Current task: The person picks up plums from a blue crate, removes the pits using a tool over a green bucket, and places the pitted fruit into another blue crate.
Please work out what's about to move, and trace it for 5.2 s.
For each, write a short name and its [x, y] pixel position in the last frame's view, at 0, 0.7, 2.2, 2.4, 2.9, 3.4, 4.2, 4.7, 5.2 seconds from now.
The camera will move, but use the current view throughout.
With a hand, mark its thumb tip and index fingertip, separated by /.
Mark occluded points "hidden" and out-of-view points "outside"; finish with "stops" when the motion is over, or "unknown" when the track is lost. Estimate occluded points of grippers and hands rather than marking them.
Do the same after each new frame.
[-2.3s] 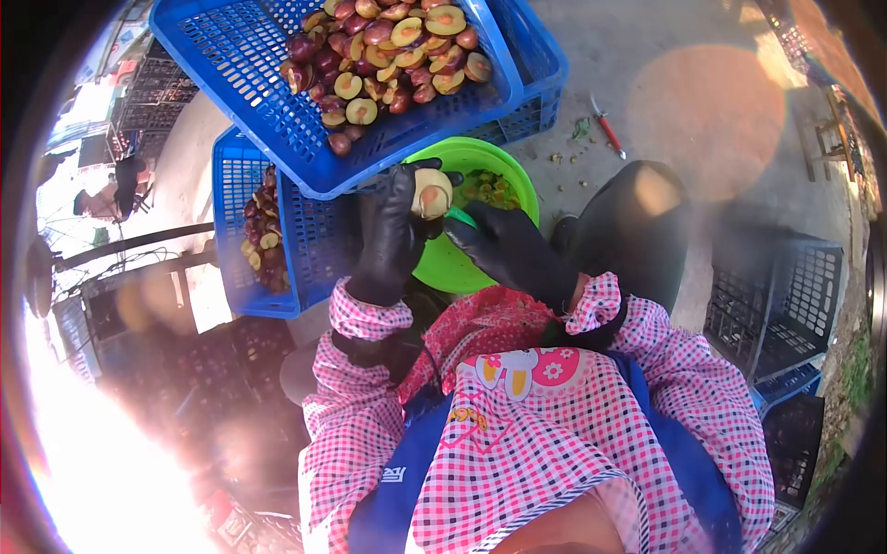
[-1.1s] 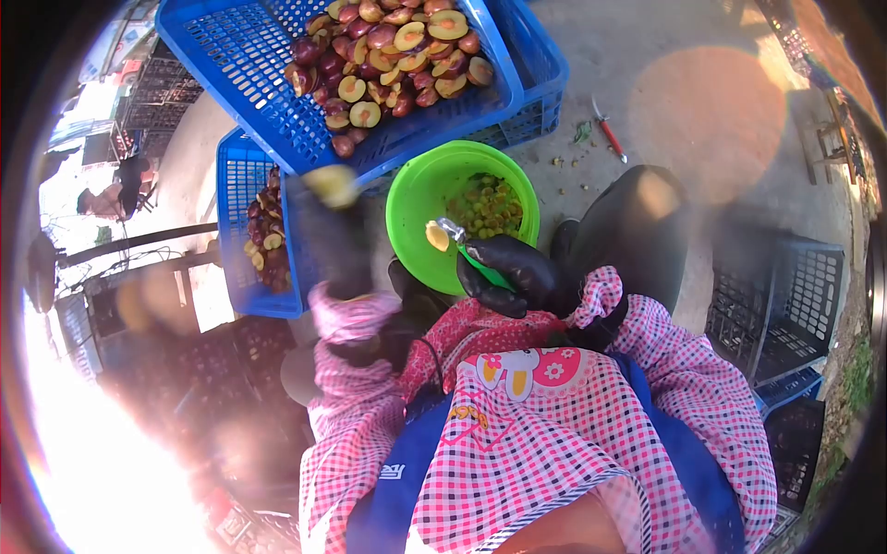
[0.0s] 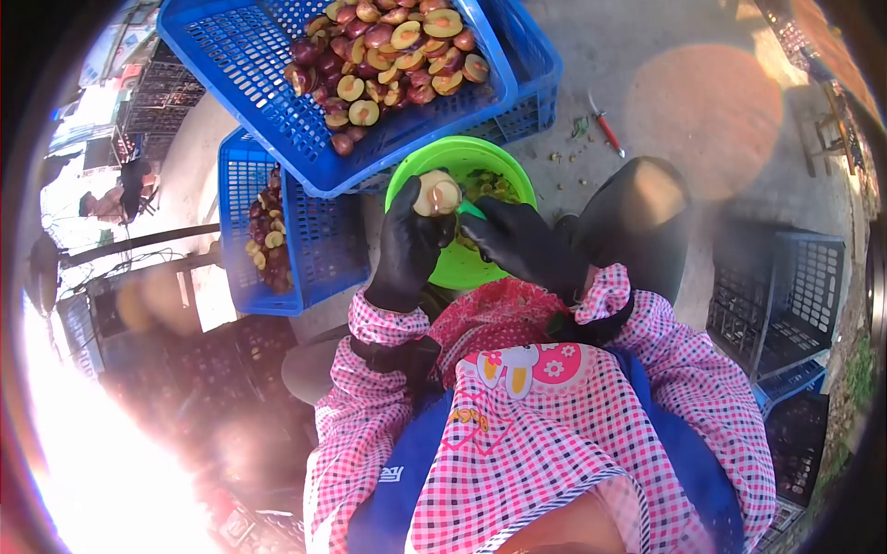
green-handled pitting tool: [468, 208] [468, 235] [466, 215] [464, 213] [473, 238] [447, 232] [457, 217] stops
left hand: [415, 188]/[447, 179] [398, 169]/[464, 175] [408, 180]/[441, 172] [404, 181]/[443, 176] [408, 184]/[455, 169] [283, 155]/[256, 157] [398, 176]/[433, 179] [401, 174]/[447, 176] [407, 179]/[446, 192]
right hand: [463, 223]/[470, 223] [469, 223]/[476, 269] [458, 229]/[476, 221] [456, 229]/[474, 223] [471, 225]/[476, 271] [445, 243]/[458, 269] [452, 234]/[467, 225] [452, 224]/[464, 251] [455, 222]/[473, 269]

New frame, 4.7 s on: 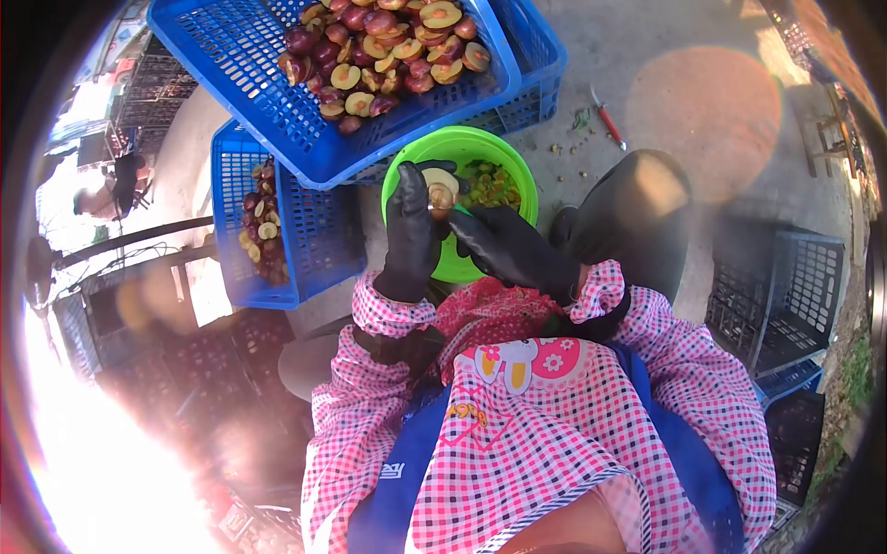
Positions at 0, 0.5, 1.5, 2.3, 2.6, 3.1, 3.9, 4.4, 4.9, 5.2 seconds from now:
green-handled pitting tool: [460, 211] [458, 212] [461, 242] [458, 201] [461, 204] [466, 225] [496, 175] [478, 194] [464, 218] [464, 224]
plum half: hidden hidden hidden [437, 180] [440, 187] [451, 168] hidden hidden hidden hidden
plum half: [439, 14] [439, 14] [439, 14] [439, 14] [439, 14] [439, 14] [450, 18] [439, 195] [443, 204] [449, 205]
left hand: [400, 166]/[447, 168] [406, 171]/[446, 184] [308, 132]/[294, 127] [403, 158]/[443, 159] [402, 165]/[445, 162] [393, 154]/[460, 152] [450, 24]/[426, 11] [409, 178]/[426, 166] [444, 185]/[440, 162] [434, 162]/[467, 177]
right hand: [452, 218]/[464, 246] [456, 217]/[473, 265] [457, 262]/[478, 250] [449, 217]/[466, 213] [451, 220]/[462, 216] [473, 202]/[480, 259] [482, 183]/[483, 199] [470, 213]/[487, 208] [462, 245]/[460, 232] [462, 236]/[472, 260]

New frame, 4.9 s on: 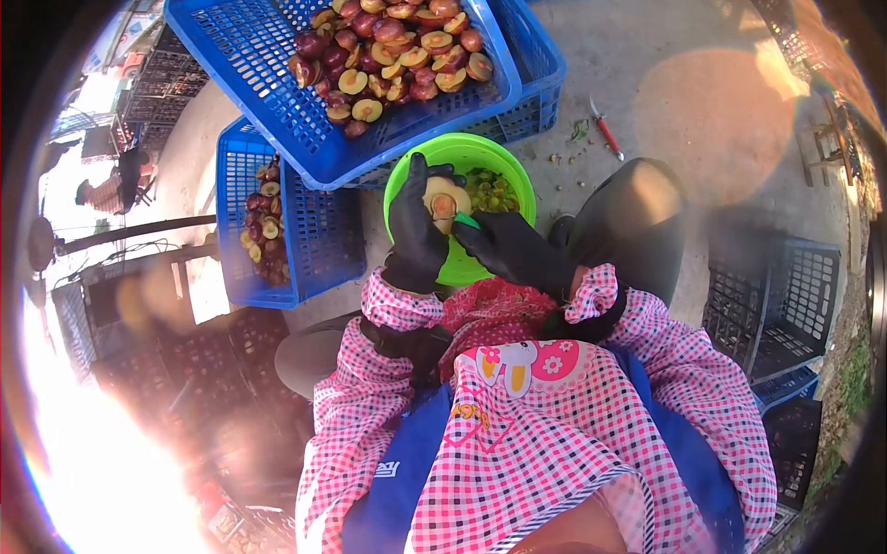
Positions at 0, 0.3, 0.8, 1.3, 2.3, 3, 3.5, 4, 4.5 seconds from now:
green-handled pitting tool: [464, 220] [464, 225] [456, 232] [478, 202] [461, 216] [467, 232] [474, 215] [515, 151] [461, 230]
plum half: [445, 202] [451, 204] [297, 211] hidden hidden hidden hidden hidden hidden
plum half: [437, 42] [437, 42] [437, 42] [441, 41] [436, 202] [434, 179] hidden hidden hidden
plum half: hidden hidden hidden hidden [447, 59] [447, 59] [450, 53] [458, 147] [436, 220]
left hand: [446, 187]/[442, 166] [437, 164]/[468, 181] [283, 186]/[299, 178] [443, 41]/[432, 31] [400, 178]/[446, 178] [365, 171]/[410, 159] [449, 63]/[430, 50] [463, 173]/[443, 114] [452, 211]/[426, 177]
right hand: [462, 246]/[460, 233] [462, 236]/[471, 261] [454, 240]/[467, 271] [468, 209]/[472, 224] [456, 232]/[468, 225] [477, 211]/[479, 262] [464, 230]/[472, 232] [510, 170]/[498, 175] [459, 242]/[475, 236]

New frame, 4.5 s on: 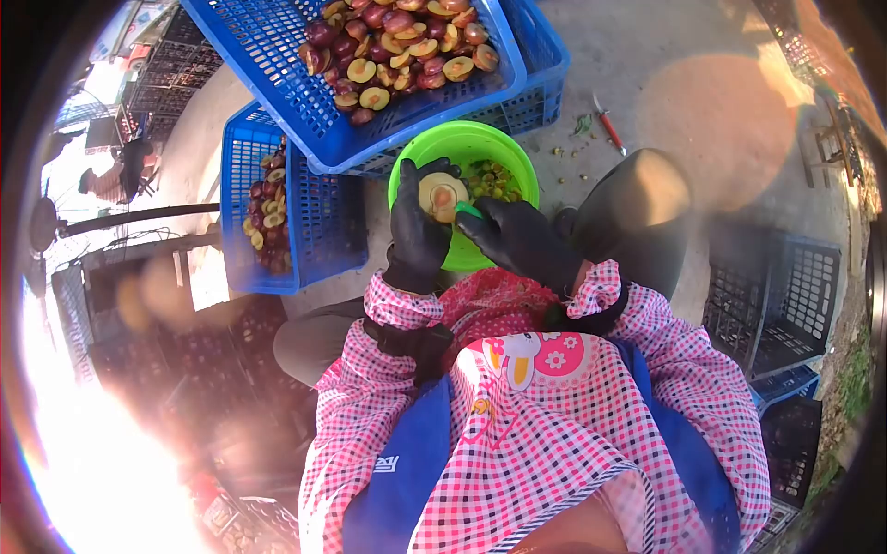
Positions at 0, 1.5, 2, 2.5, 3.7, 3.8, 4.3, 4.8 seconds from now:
green-handled pitting tool: [466, 209] [475, 188] [501, 156] [471, 194] [466, 199] [474, 190] [504, 162] [476, 194]
plum half: [485, 57] [485, 57] [451, 107] [440, 177] hidden hidden hidden hidden
pair of plum halves: hidden hidden hidden hidden hidden hidden [444, 77] [452, 193]
left hand: [457, 190]/[432, 158] [450, 60]/[441, 51] [455, 101]/[451, 94] [402, 144]/[444, 157] [451, 57]/[447, 53] [485, 62]/[475, 51] [444, 48]/[460, 51] [423, 155]/[454, 156]
right hand: [463, 220]/[480, 217] [469, 193]/[471, 223] [495, 170]/[497, 167] [466, 212]/[477, 204] [465, 209]/[470, 242] [473, 198]/[475, 232] [495, 173]/[505, 170] [472, 210]/[487, 204]

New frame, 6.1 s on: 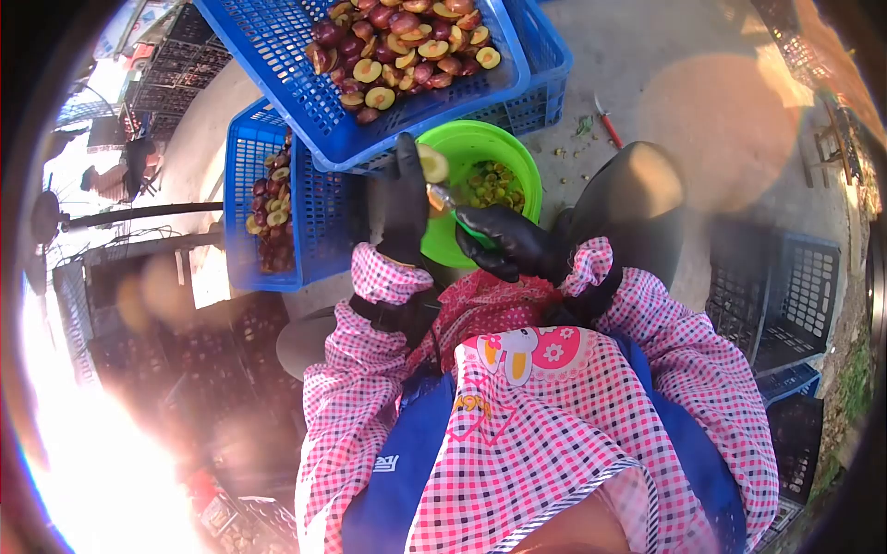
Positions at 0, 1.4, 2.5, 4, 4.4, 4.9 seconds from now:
green-handled pitting tool: [464, 222] [477, 179] [458, 217] [466, 188] [473, 205] [462, 209]
plum half: hidden [447, 164] [315, 167] hidden hidden hidden
plum half: hidden hidden [354, 65] [444, 163] [451, 154] hidden
left hand: [400, 142]/[426, 156] [415, 144]/[456, 150] [323, 160]/[307, 160] [418, 142]/[457, 150] [395, 125]/[463, 145] [381, 65]/[365, 61]
right hand: [464, 206]/[478, 253] [472, 193]/[489, 193] [461, 213]/[470, 250] [459, 204]/[466, 195] [474, 186]/[484, 233] [455, 216]/[464, 223]

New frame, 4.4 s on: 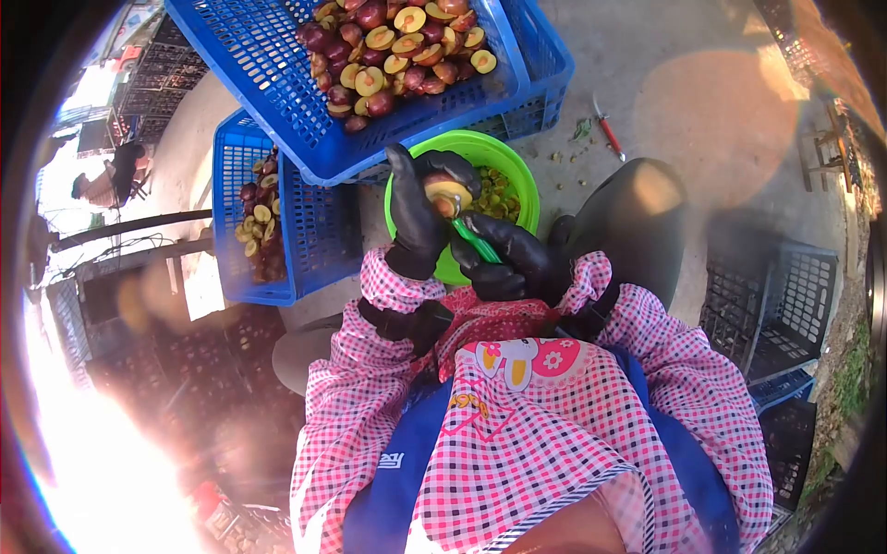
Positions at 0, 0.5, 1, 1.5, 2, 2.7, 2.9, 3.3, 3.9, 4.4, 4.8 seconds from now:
green-handled pitting tool: [470, 237] [457, 232] [466, 188] [466, 213] [465, 221] [462, 252] [475, 224] [459, 195] [471, 194] [464, 221] [464, 217]
pair of plum halves: hidden [369, 82] [429, 184] [438, 219] [446, 224] [434, 215] [298, 227] hidden hidden hidden hidden
plum half: hidden hidden hidden hidden hidden hidden hidden [358, 76] [419, 165] [439, 202] [445, 199]
left hand: [385, 153]/[459, 171] [369, 71]/[352, 66] [414, 152]/[433, 148] [414, 186]/[441, 169] [409, 182]/[450, 181] [409, 165]/[426, 170] [268, 176]/[265, 179] [360, 71]/[343, 65] [407, 158]/[419, 148] [413, 179]/[440, 174] [408, 175]/[451, 173]
right hand: [471, 216]/[482, 267] [450, 242]/[460, 245] [462, 205]/[471, 200] [460, 235]/[471, 227] [464, 240]/[456, 233] [466, 227]/[465, 280] [481, 209]/[470, 256] [473, 202]/[469, 244] [468, 211]/[478, 199] [458, 239]/[474, 231] [456, 232]/[470, 242]

